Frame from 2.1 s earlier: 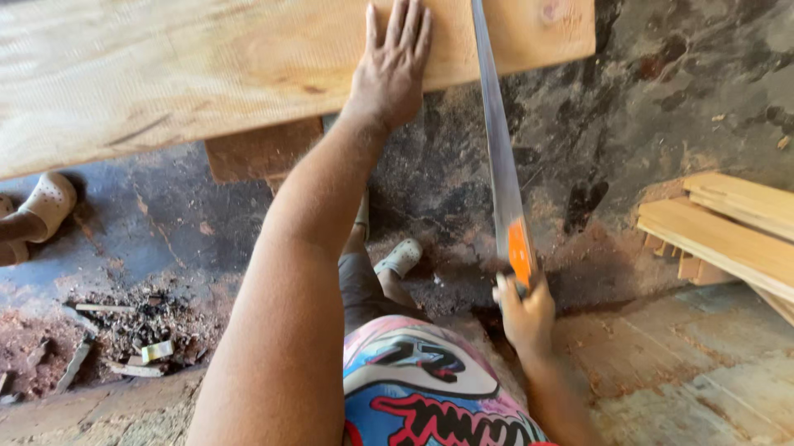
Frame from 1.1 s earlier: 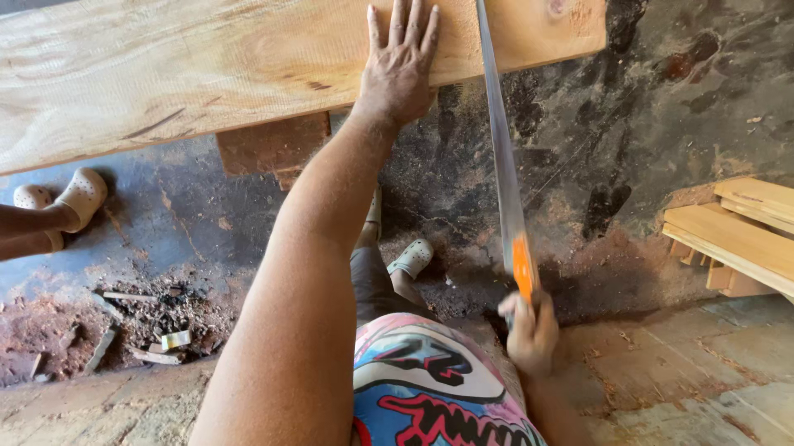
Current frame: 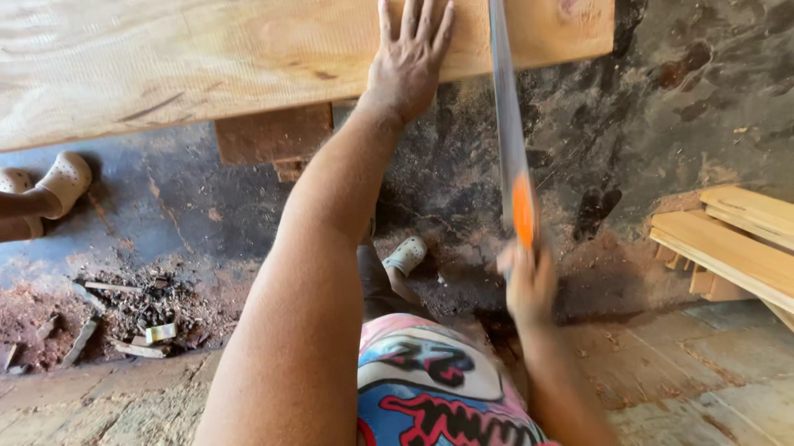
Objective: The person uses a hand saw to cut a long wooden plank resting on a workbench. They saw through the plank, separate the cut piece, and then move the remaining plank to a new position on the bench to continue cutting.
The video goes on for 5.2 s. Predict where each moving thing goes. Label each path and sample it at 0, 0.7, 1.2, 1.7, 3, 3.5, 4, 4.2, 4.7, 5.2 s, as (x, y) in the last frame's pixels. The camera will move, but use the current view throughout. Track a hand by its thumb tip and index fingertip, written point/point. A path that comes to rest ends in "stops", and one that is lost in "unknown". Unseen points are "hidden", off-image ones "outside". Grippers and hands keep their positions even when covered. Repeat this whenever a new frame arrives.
hand saw with orange handle: (514, 155) (517, 186) (516, 188) (507, 163) (511, 131) (510, 172) (511, 175) (512, 34) (514, 70) (519, 113)
long wide wooden plank: (298, 55) (300, 59) (304, 60) (296, 57) (291, 64) (284, 59) stops
left hand: (409, 56)/(447, 1) (417, 51)/outside (410, 56)/outside (412, 52)/outside (411, 62)/(443, 9) (407, 63)/(438, 13) (401, 64)/(437, 13) (418, 55)/(449, 4) stops
right hand: (522, 237)/(512, 238) (526, 270)/(513, 268) (528, 270)/(517, 263) (519, 246)/(513, 232) (525, 202)/(511, 212) (524, 257)/(510, 253) (528, 273)/(512, 284) (523, 93)/(511, 99) (532, 145)/(516, 155) (538, 200)/(525, 208)

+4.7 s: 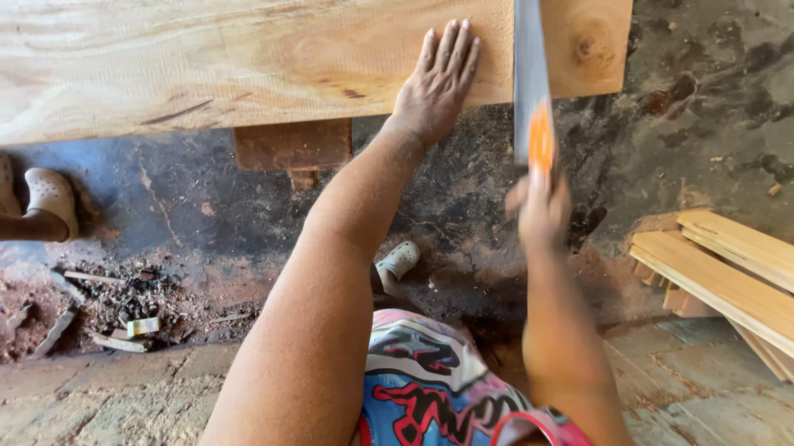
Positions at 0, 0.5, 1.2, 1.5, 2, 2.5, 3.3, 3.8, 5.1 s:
hand saw with orange handle: (535, 99) (536, 140) (547, 58) (523, 202) (519, 201) (518, 163) (526, 151) (526, 180) (530, 67)
left hand: (439, 79)/(478, 36) (449, 76)/(478, 32) (456, 81)/(487, 36) (448, 75)/(476, 30) (435, 73)/(471, 31) (444, 67)/(470, 24) (446, 69)/(476, 27) (439, 71)/(474, 26) (442, 64)/(476, 17)
right hand: (543, 171)/(526, 179) (546, 225)/(531, 231) (555, 108)/(539, 111) (532, 286)/(514, 295) (525, 285)/(512, 285) (523, 234)/(509, 237) (531, 224)/(516, 227) (526, 260)/(518, 248) (536, 131)/(521, 139)

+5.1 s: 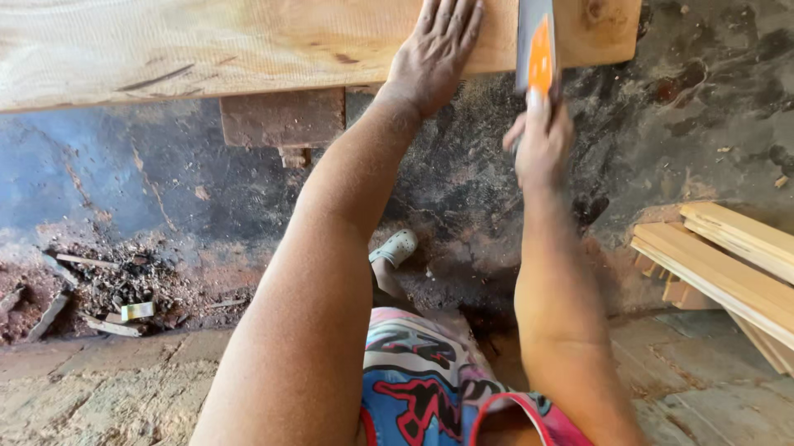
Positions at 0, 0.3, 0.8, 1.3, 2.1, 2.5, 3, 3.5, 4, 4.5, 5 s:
hand saw with orange handle: (537, 56) (520, 182) (520, 151) (523, 97) (523, 119) (523, 160) (508, 118) (522, 63) (521, 61) (526, 46) (527, 48)
long wide wooden plank: (314, 45) (305, 43) (309, 41) (301, 41) (290, 43) (299, 44) (293, 51) (307, 47) (306, 53) (314, 59) (307, 52)
left hand: (447, 53)/(483, 3) (433, 56)/(469, 3) (431, 48)/outside (430, 48)/outside (426, 47)/(464, 1) (432, 52)/(464, 2) (423, 44)/outside (425, 44)/outside (433, 52)/outside (438, 56)/(468, 1) (437, 56)/(469, 3)
right hand: (542, 122)/(526, 131) (527, 269)/(515, 262) (529, 235)/(518, 233) (533, 176)/(517, 184) (536, 207)/(519, 213) (532, 248)/(515, 251) (527, 195)/(511, 189) (529, 128)/(511, 133) (528, 130)/(513, 131) (535, 106)/(516, 108) (539, 129)/(521, 136)

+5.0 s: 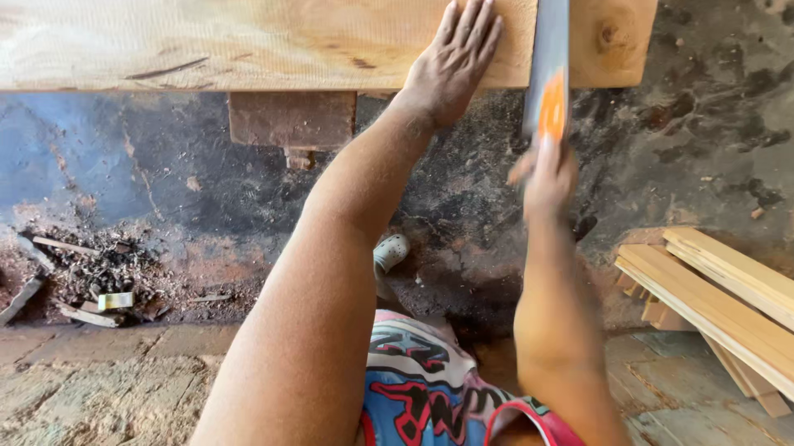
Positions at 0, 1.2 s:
hand saw with orange handle: (550, 77) (536, 89)
long wide wooden plank: (325, 45) (331, 75)
left hand: (458, 68)/(498, 20) (223, 24)/outside
right hand: (549, 158)/(530, 161) (509, 190)/(515, 187)

